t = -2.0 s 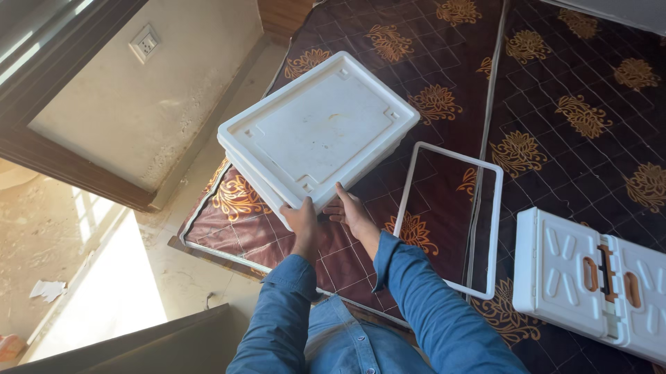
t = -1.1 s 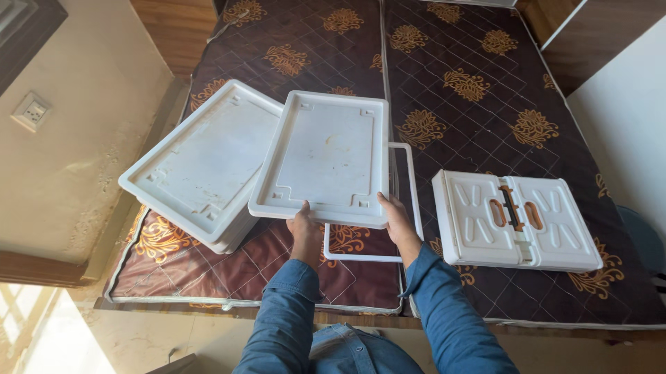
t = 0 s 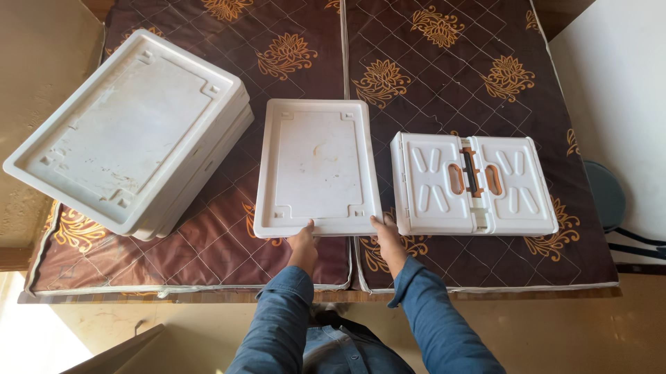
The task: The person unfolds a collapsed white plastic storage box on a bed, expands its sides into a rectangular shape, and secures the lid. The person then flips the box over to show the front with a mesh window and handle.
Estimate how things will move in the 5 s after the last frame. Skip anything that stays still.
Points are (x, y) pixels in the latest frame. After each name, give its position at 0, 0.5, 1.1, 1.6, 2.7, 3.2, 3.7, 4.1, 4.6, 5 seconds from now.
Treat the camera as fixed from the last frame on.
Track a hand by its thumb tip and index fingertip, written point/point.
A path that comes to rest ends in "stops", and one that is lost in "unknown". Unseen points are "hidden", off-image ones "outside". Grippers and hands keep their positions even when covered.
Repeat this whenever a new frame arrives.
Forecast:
white plastic box lid: (317, 166) (316, 168) (305, 175) stops
white collapsible storage box: (473, 184) (473, 184) (473, 184) (473, 184) (473, 184) (472, 191) (471, 184) (468, 185) (474, 192) (478, 196)
left hand: (312, 222)/(298, 221) (306, 233)/(301, 232) (338, 222)/(332, 213) (388, 232)/(388, 223) (440, 236)/(436, 226) (456, 229)/(452, 214) (456, 237)/(456, 228) (453, 236)/(452, 225) (456, 229)/(454, 219) (457, 228)/(459, 224)
right hand: (372, 216)/(372, 214) (362, 229)/(367, 222) (390, 233)/(394, 227) (434, 248)/(443, 243) (464, 251)/(482, 244) (474, 236)/(492, 223) (471, 227)/(489, 210) (466, 229)/(483, 210) (480, 230)/(494, 214) (503, 224)/(514, 214)

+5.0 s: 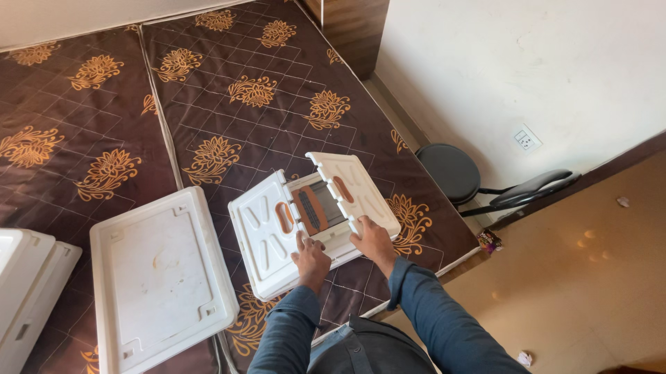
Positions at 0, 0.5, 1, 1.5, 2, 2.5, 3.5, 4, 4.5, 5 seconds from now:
white collapsible storage box: (314, 220) (315, 220) (321, 219) (339, 217) (338, 212) (340, 215) (329, 215) (321, 218) (302, 228) (293, 235)
left hand: (320, 255)/(323, 250) (318, 256)/(322, 248) (334, 251)/(330, 241) (400, 227)/(393, 208) (398, 230)/(389, 213) (364, 232)/(353, 217) (267, 266)/(257, 257) (247, 255)/(241, 244) (208, 276)/(202, 263) (195, 290)/(188, 277)
right hand: (352, 233)/(360, 219) (365, 224)/(372, 213) (383, 214)/(388, 204) (412, 201)/(412, 198) (426, 190)/(420, 193) (412, 199)/(425, 191) (324, 248)/(331, 245) (308, 244)/(312, 244) (264, 252)/(270, 250) (204, 276)/(207, 274)

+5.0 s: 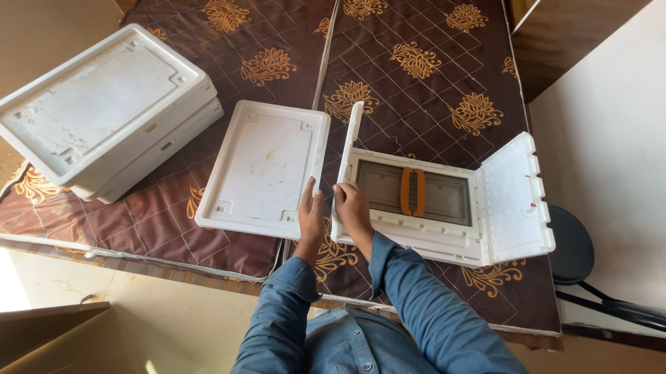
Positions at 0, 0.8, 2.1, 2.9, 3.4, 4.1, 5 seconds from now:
left hand: (318, 193)/(314, 180) (374, 193)/(370, 174) (336, 194)/(342, 179) (385, 203)/(385, 186) (383, 221)/(368, 217) (364, 219)/(355, 214) (347, 212)/(345, 219)
right hand: (336, 187)/(336, 187) (374, 197)/(379, 194) (333, 203)/(326, 206) (380, 212)/(378, 213) (403, 226)/(403, 230) (370, 217)/(371, 225) (379, 203)/(377, 206)

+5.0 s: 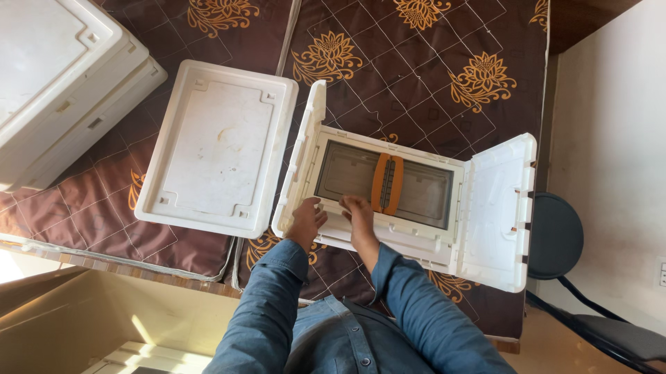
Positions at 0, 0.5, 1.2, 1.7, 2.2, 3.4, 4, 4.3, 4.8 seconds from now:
white collapsible storage box: (401, 197) (396, 199) (396, 210) (402, 217) (401, 212) (406, 201) (393, 198) (378, 197) (365, 201)
left hand: (315, 198)/(315, 204) (314, 191)/(314, 193) (316, 187)/(312, 188) (321, 171)/(308, 163) (309, 159)/(311, 143) (308, 153)/(288, 120) (375, 157)/(370, 126) (421, 171)/(427, 144) (431, 164)/(443, 129)
right hand: (347, 197)/(347, 197) (356, 214)/(348, 196) (357, 210)/(347, 203) (357, 181)/(352, 171) (343, 144)/(351, 137) (346, 121)/(359, 117) (412, 139)/(432, 121) (467, 159)/(498, 140) (473, 171)/(512, 147)

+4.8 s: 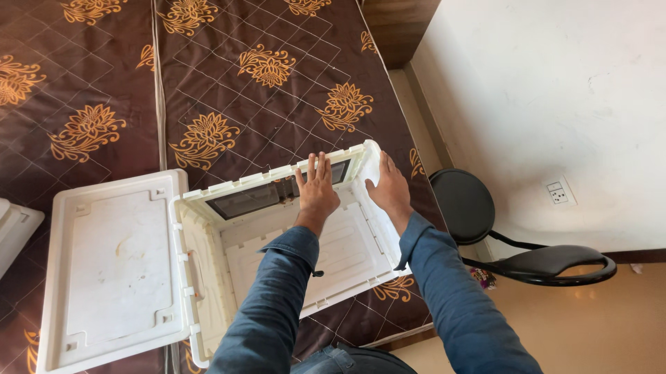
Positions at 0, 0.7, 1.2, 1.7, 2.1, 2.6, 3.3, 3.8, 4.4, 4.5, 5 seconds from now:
white collapsible storage box: (291, 247) (293, 249) (309, 239) (309, 251) (310, 255) (310, 253) (304, 247) (299, 271) (301, 284) (304, 283) (316, 286)
left hand: (331, 191)/(326, 158) (334, 198)/(326, 164) (313, 250)/(310, 228) (294, 255)/(285, 235) (293, 250)/(279, 230) (292, 246)/(281, 229) (291, 266)/(281, 247) (283, 310)/(279, 285) (293, 342)/(286, 313) (297, 346)/(289, 318) (316, 350)/(303, 324)
right hand: (367, 182)/(385, 150) (360, 193)/(380, 159) (331, 219)/(333, 196) (319, 251)/(317, 227) (310, 245)/(308, 219) (310, 241)/(308, 219) (314, 261)/(317, 236) (319, 297)/(323, 276) (333, 323)/(335, 299) (337, 325)/(339, 302) (358, 331)/(354, 309)

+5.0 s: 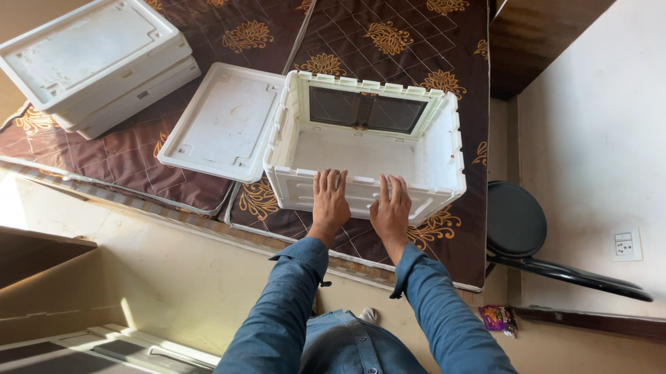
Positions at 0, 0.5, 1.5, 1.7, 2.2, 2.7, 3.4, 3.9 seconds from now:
white collapsible storage box: (364, 148) (368, 149) (356, 133) (360, 131) stops
left hand: (342, 197)/(344, 169) (344, 198)/(352, 178) (271, 166)/(256, 151) (269, 166)/(270, 150) (266, 164)/(269, 148) (264, 166)/(271, 149) (278, 166)/(274, 151) (281, 167)/(274, 149)
right hand: (377, 202)/(383, 176) (381, 206)/(385, 179) (288, 168)/(292, 152) (281, 163)/(291, 157) stops

